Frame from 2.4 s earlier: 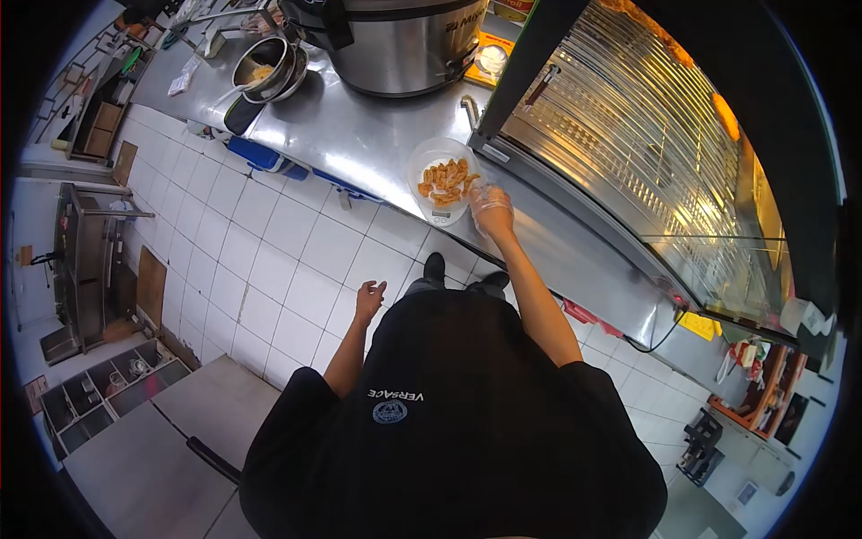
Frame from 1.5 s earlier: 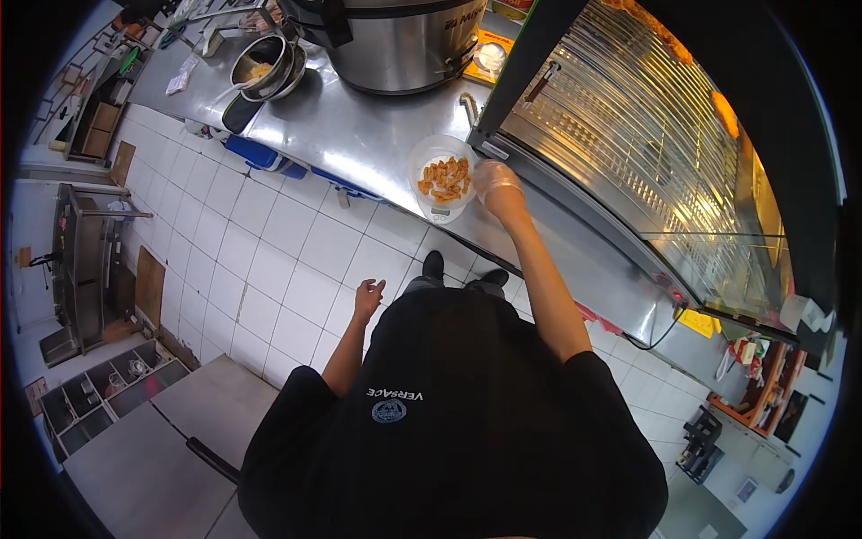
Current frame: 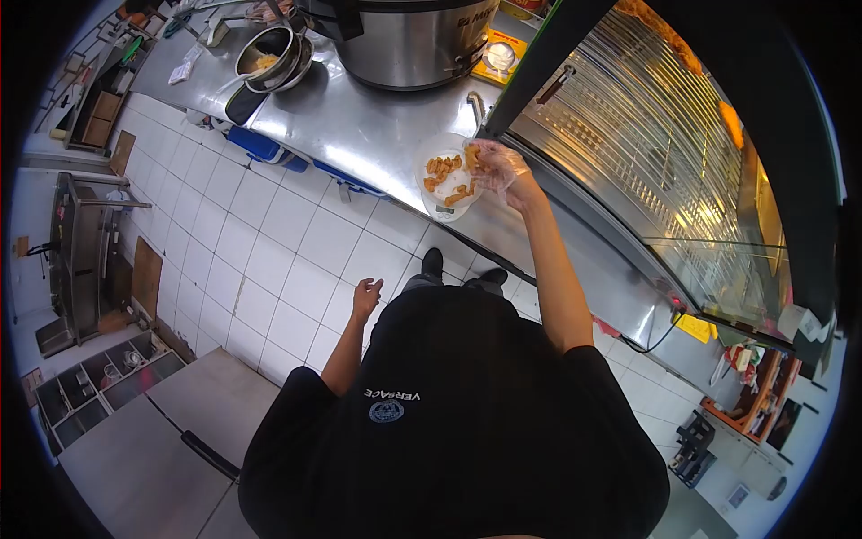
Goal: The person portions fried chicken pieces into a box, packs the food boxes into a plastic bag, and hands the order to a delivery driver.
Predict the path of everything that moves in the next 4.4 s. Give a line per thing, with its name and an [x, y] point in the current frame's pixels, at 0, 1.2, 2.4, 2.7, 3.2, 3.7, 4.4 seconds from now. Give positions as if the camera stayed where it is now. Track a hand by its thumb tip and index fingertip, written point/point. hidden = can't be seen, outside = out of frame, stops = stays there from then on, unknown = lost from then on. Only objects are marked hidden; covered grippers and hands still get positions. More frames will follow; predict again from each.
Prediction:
sliding glass warmer door: [727, 280] [727, 280] [727, 280] [727, 280] [727, 280] [727, 280] [743, 296]
handful of fried chicken pieces: [473, 158] [454, 170] [490, 168] [510, 183] [545, 210] [579, 240] [675, 412]
left hand: [382, 279]/[373, 279] [378, 283]/[369, 284] [374, 254]/[365, 254] [378, 259]/[368, 257] [374, 266]/[365, 265] [409, 169]/[406, 159] [732, 335]/[739, 338]
right hand: [479, 157]/[472, 150] [459, 184]/[457, 176] [486, 140]/[478, 146] [480, 180]/[480, 168] [473, 172]/[473, 163] [580, 233]/[570, 214] [682, 409]/[682, 398]

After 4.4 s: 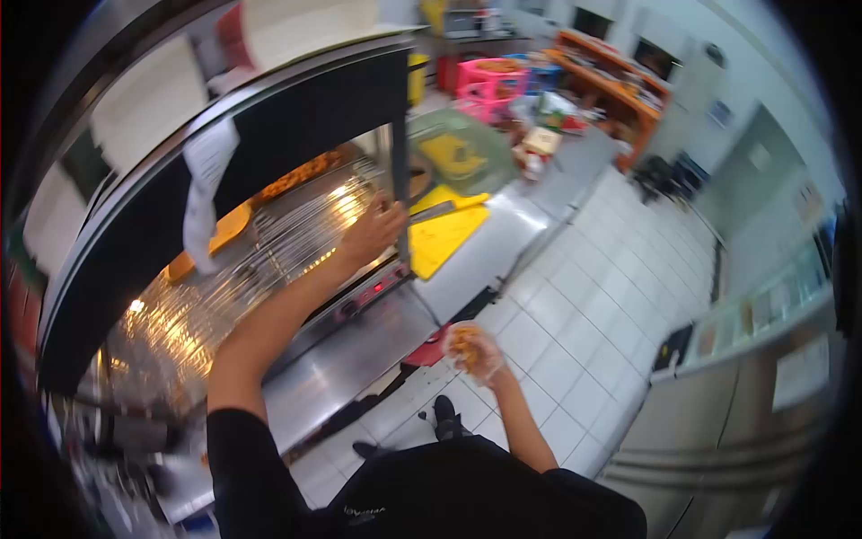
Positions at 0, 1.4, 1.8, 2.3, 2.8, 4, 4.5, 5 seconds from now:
sliding glass warmer door: [312, 236] [181, 333] [181, 333] [189, 335] [224, 310] [307, 246] stops
left hand: [392, 231]/[402, 215] [290, 268]/[277, 257] [312, 273]/[310, 266] [257, 301]/[241, 308] [314, 264]/[293, 265] unknown
right hand: [467, 335]/[456, 328] [221, 231]/[248, 224] [227, 210]/[230, 182] [248, 237]/[237, 228] [455, 226]/[447, 222] unknown

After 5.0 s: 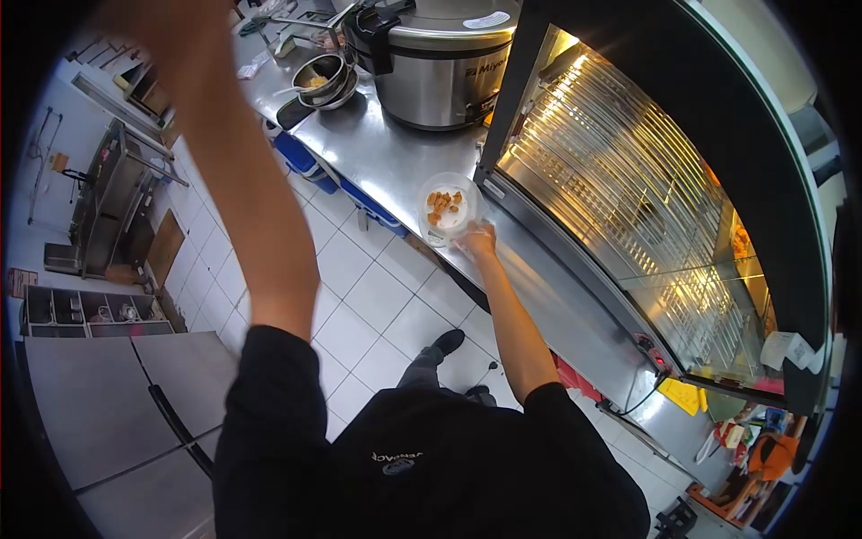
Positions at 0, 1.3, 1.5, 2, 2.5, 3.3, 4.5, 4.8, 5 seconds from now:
clear plastic bowl: [448, 208] [527, 266] [526, 266] [529, 248] [447, 209] stops
red, green and white takeaway box: hidden [483, 259] [481, 260] [480, 259] [502, 273] [511, 274] stops
portion of fried chicken pieces: [443, 206] [510, 270] [508, 269] [505, 282] [521, 274] [528, 286] [534, 285] [535, 290] [537, 296]
right hand: [466, 221]/[467, 222] [528, 297]/[548, 280] [529, 297]/[548, 282] [544, 272]/[543, 274] [463, 223]/[460, 227] [560, 316]/[556, 315] [523, 308]/[528, 304] [636, 332]/[651, 326] [720, 378]/[728, 387]

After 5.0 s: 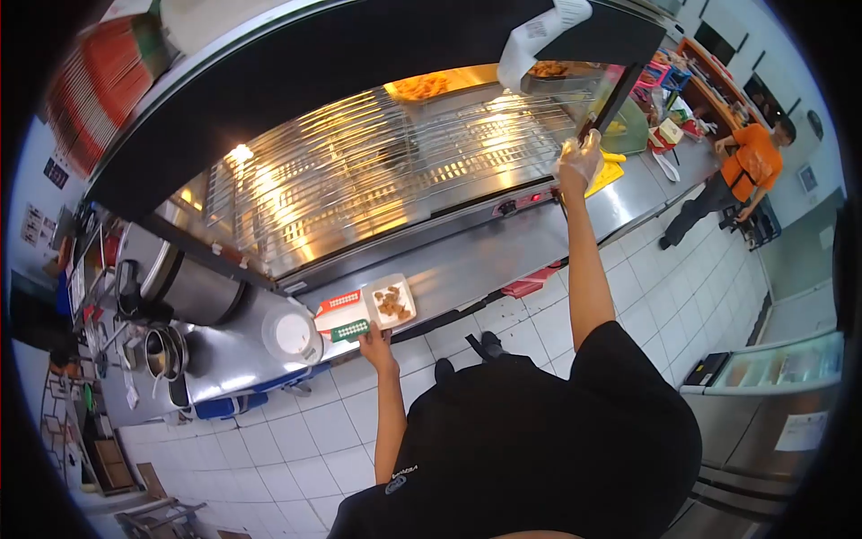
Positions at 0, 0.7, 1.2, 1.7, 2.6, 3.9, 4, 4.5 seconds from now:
red, green and white takeaway box: [366, 310] [360, 308] [365, 311] [373, 306] [364, 283] [392, 274] [391, 275] [389, 281]
sliding glass warmer door: [498, 148] [504, 137] [395, 163] [352, 172] stops
portion of fried chicken pieces: [391, 303] [386, 304] [389, 305] [401, 303] [394, 285] [419, 285] stops
left hand: [371, 323]/[371, 323] [361, 320]/[359, 322] [367, 323]/[365, 326] [373, 320]/[374, 322] [364, 300]/[366, 301] [385, 291]/[386, 291] stops
right hand: [568, 142]/[586, 134] [570, 139]/[572, 132] [496, 169]/[491, 149] [472, 84]/[458, 64] [475, 87]/[460, 65] [462, 79]/[457, 67] [459, 73]/[454, 62] [470, 65]/[468, 51]

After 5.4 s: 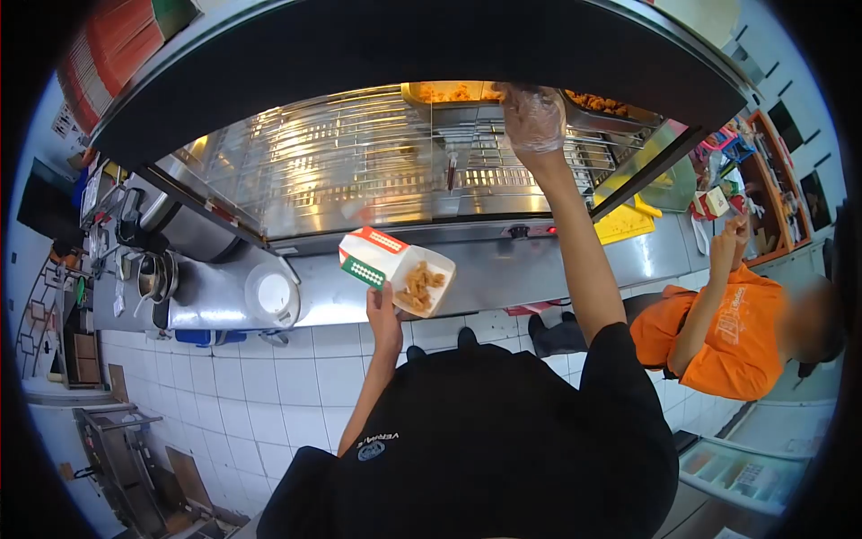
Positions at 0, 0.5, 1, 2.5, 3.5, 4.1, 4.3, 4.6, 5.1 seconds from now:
red, green and white takeaway box: [396, 271] [385, 275] [377, 284] [389, 272] [381, 280] [365, 288] [368, 295] [364, 300] [371, 290]
portion of fried chicken pieces: [420, 286] [408, 291] [402, 297] [414, 286] [407, 296] [393, 299] [395, 305] [390, 308] [395, 302]
left hand: [383, 286]/[384, 284] [374, 291]/[378, 289] [369, 300]/[373, 298] [381, 288]/[385, 286] [371, 299]/[373, 297] [360, 305]/[362, 303] [361, 313]/[363, 309] [359, 317]/[361, 314] [362, 305]/[366, 303]
right hand: [505, 101]/[499, 89] [497, 78]/[500, 69] [504, 67]/[509, 64] [437, 274]/[432, 256] [507, 66]/[502, 57] [513, 69]/[512, 62] [511, 65]/[510, 60] [520, 70]/[517, 67] [518, 159]/[513, 142]

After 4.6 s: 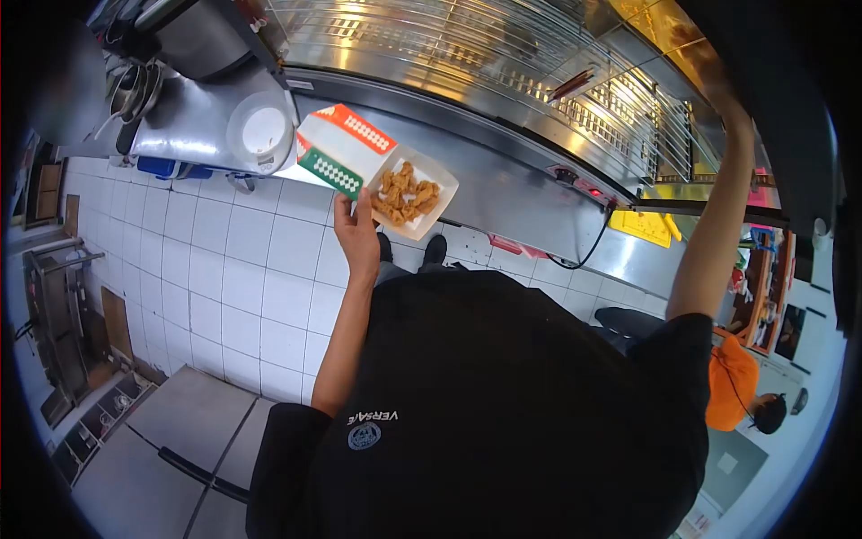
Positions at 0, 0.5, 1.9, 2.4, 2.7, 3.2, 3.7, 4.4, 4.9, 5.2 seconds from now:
clear plastic bowl: [260, 129] [260, 129] [260, 129] [312, 149] [391, 166] [405, 167] [407, 167] [373, 149] stops
red, green and white takeaway box: [376, 172] [392, 163] [178, 171] [190, 153] [227, 124] [230, 125] [231, 124] [257, 142] [569, 314] [626, 334]
portion of fried chicken pieces: [404, 194] [416, 190] [205, 169] [215, 152] [250, 129] [251, 129] [252, 130] [279, 168] [552, 336] [610, 348]
left hand: [362, 192]/[364, 188] [373, 178]/[377, 178] [175, 189]/[181, 188] [186, 168]/[193, 169] [222, 135]/[227, 146] [213, 154]/[222, 153] [215, 151]/[224, 152] [245, 161]/[247, 154] [559, 297]/[557, 291] [630, 315]/[622, 311]
right hand: [688, 45]/[681, 39] [671, 124]/[679, 105] [328, 189]/[336, 172] [338, 155]/[344, 166] [419, 184]/[414, 199] [431, 189]/[426, 195] [431, 189]/[424, 197] [424, 203]/[435, 186] [583, 316]/[587, 309] [641, 339]/[640, 334]

